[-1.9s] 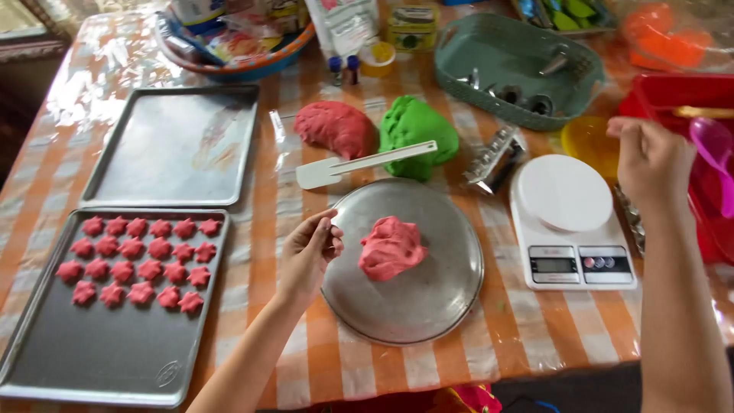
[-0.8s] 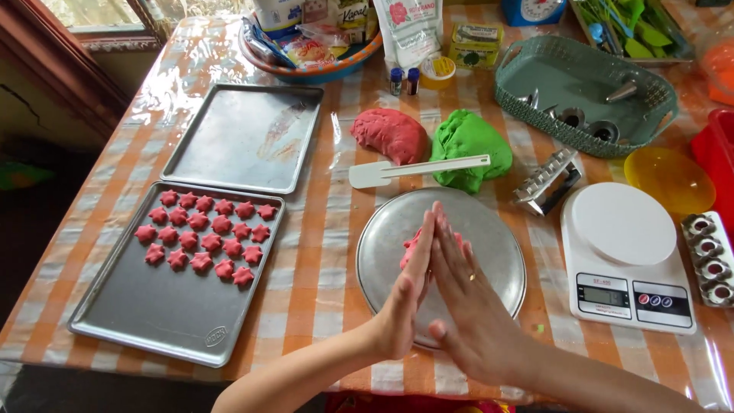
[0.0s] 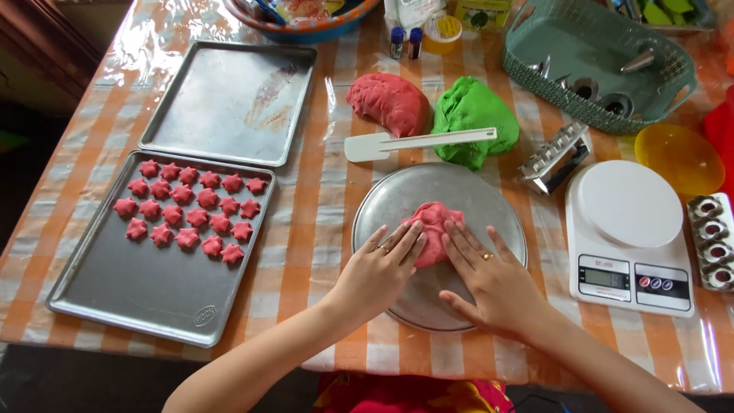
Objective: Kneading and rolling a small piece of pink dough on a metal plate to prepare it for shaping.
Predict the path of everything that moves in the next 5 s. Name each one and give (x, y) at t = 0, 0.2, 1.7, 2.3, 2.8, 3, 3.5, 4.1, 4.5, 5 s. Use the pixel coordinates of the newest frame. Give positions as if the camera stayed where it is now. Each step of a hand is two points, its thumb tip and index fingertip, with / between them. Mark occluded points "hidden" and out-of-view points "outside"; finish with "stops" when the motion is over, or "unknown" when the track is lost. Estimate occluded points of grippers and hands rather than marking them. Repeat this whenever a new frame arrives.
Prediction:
small piece of pink dough: (432, 233) (431, 236) (424, 224) (427, 229) (486, 203) (447, 244) (432, 238) (434, 235) stops
left hand: (416, 268)/(426, 238) (404, 265)/(414, 241) (424, 253)/(425, 255) (419, 245)/(418, 245) (423, 257)/(404, 198) (406, 250)/(404, 203) (432, 268)/(437, 235) (417, 253)/(424, 240) (421, 265)/(423, 257) (424, 262)/(421, 256)
right hand: (438, 298)/(441, 239) (448, 304)/(449, 251) (428, 277)/(425, 240) (433, 270)/(434, 239) (510, 199)/(499, 194) (454, 251)/(456, 245) (431, 275)/(433, 232) (439, 277)/(441, 217) (436, 276)/(441, 213) (431, 263)/(432, 258)

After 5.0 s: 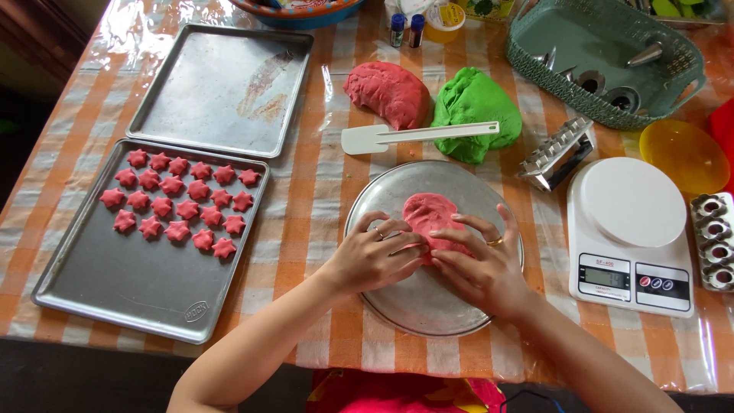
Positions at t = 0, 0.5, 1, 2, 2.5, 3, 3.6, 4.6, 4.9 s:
small piece of pink dough: (437, 228) (438, 229) (437, 225) (437, 215) (434, 245) (436, 244) (437, 246) (437, 238) (436, 235)
round metal plate: (434, 248) (434, 248) (434, 248) (437, 239) (432, 265) (433, 268) (434, 268) (430, 262) (432, 262)
left hand: (422, 258)/(419, 252) (424, 256)/(424, 248) (430, 255)/(429, 248) (421, 241)/(426, 238) (431, 272)/(422, 262) (429, 268)/(435, 254) (430, 286)/(428, 249) (428, 265)/(433, 248) (429, 260)/(430, 239)
right hand: (430, 260)/(431, 255) (434, 265)/(444, 241) (436, 261)/(438, 256) (451, 236)/(450, 226) (433, 274)/(437, 259) (438, 282)/(447, 266) (451, 287)/(456, 260) (440, 276)/(442, 253) (448, 259)/(450, 239)

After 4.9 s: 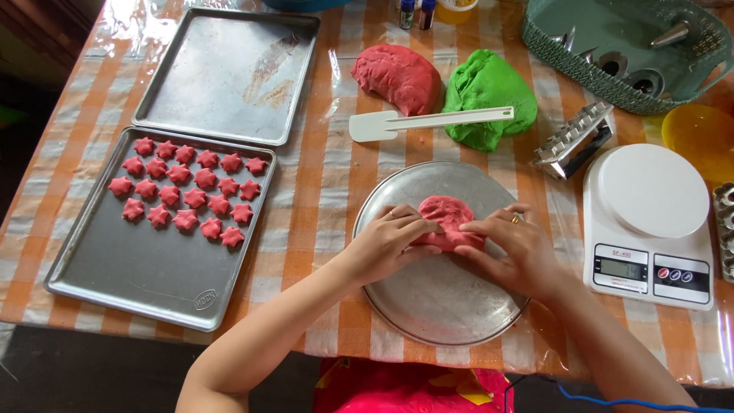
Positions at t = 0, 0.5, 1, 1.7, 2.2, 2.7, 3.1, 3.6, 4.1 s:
small piece of pink dough: (447, 225) (446, 222) (449, 213) (449, 194) (450, 183) (446, 174) (452, 161) (467, 191) (450, 238)
round metal plate: (443, 252) (444, 249) (444, 240) (448, 229) stops
left hand: (439, 251)/(441, 229) (435, 252)/(441, 225) (434, 242)/(443, 214) (434, 209)/(445, 183) (441, 184)/(444, 161) (435, 233)/(447, 171) (444, 203)/(449, 141) (448, 204)/(461, 162) (450, 284)/(464, 233)
right hand: (459, 250)/(461, 230) (454, 262)/(456, 232) (455, 245)/(464, 207) (449, 220)/(452, 178) (454, 190)/(447, 155) (432, 236)/(448, 175) (442, 185)/(453, 135) (460, 214)/(481, 157) (447, 291)/(464, 227)

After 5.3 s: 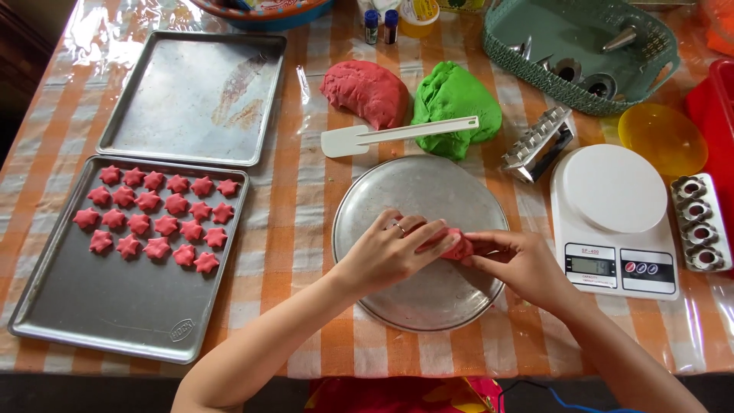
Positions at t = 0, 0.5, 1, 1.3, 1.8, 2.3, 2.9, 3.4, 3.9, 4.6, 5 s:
small piece of pink dough: (445, 242) (443, 243) (445, 246) (438, 244) (434, 244) (435, 247) (431, 248) (424, 244) (412, 242) (401, 236) (403, 238)
left hand: (433, 248)/(449, 239) (448, 264)/(455, 250) (444, 254)/(459, 250) (446, 256)/(458, 251) (451, 269)/(447, 238) (448, 262)/(447, 236) (443, 256)/(445, 236) (434, 244)/(433, 237) (407, 221)/(414, 211) (378, 246)/(380, 226) (384, 244)/(386, 226)
right hand: (470, 262)/(463, 234) (473, 267)/(473, 227) (468, 266)/(464, 237) (469, 261)/(466, 243) (449, 261)/(447, 240) (462, 263)/(454, 234) (458, 251)/(452, 254) (450, 260)/(444, 252) (439, 264)/(438, 262) (402, 256)/(397, 240) (400, 258)/(395, 247)

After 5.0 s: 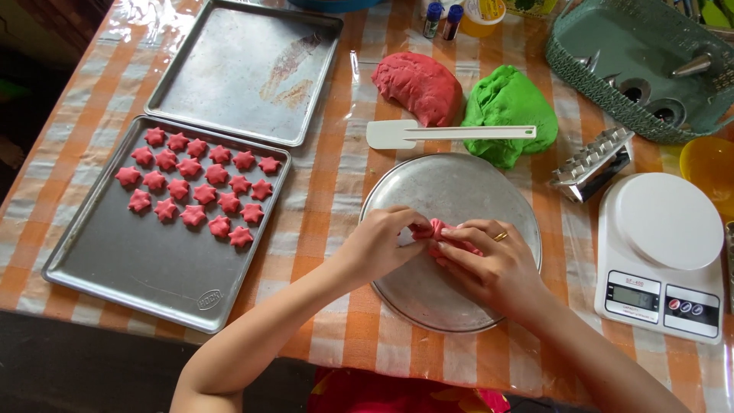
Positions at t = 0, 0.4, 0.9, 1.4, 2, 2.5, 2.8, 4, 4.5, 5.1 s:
small piece of pink dough: (447, 241) (461, 247) (464, 251) (440, 262) (441, 263) (442, 264) (439, 265) stops
left hand: (426, 245)/(430, 227) (435, 235)/(441, 232) (442, 246)/(442, 226) (443, 241)/(439, 217) (430, 237)/(440, 240) (429, 268)/(445, 240) (425, 269)/(440, 248) (429, 261)/(434, 245) (425, 240)/(423, 239) (428, 249)/(429, 243)
right hand: (441, 261)/(437, 249) (451, 234)/(438, 202) (462, 242)/(455, 227) (452, 239)/(440, 218) (466, 238)/(457, 203) (450, 258)/(468, 202) (448, 240)/(457, 226) (454, 266)/(452, 241) (466, 244)/(466, 248) (467, 244)/(467, 248)

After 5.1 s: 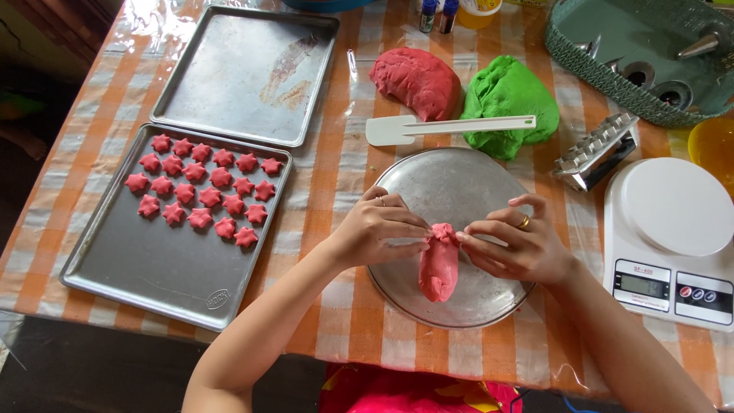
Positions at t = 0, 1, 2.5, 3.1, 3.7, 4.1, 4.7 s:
small piece of pink dough: (439, 263) (438, 262) (441, 246) (445, 244) (447, 244) (447, 239) (447, 237)
left hand: (427, 243)/(428, 237) (416, 220)/(428, 218) (434, 288)/(440, 285) (441, 273)/(446, 249) (442, 254)/(450, 239) (436, 274)/(447, 268) (438, 261)/(443, 234)
right hand: (466, 236)/(467, 240) (474, 242)/(448, 234) (445, 282)/(444, 274) (453, 272)/(462, 256) (449, 266)/(455, 254) (452, 264)/(458, 254) (450, 258)/(454, 234)

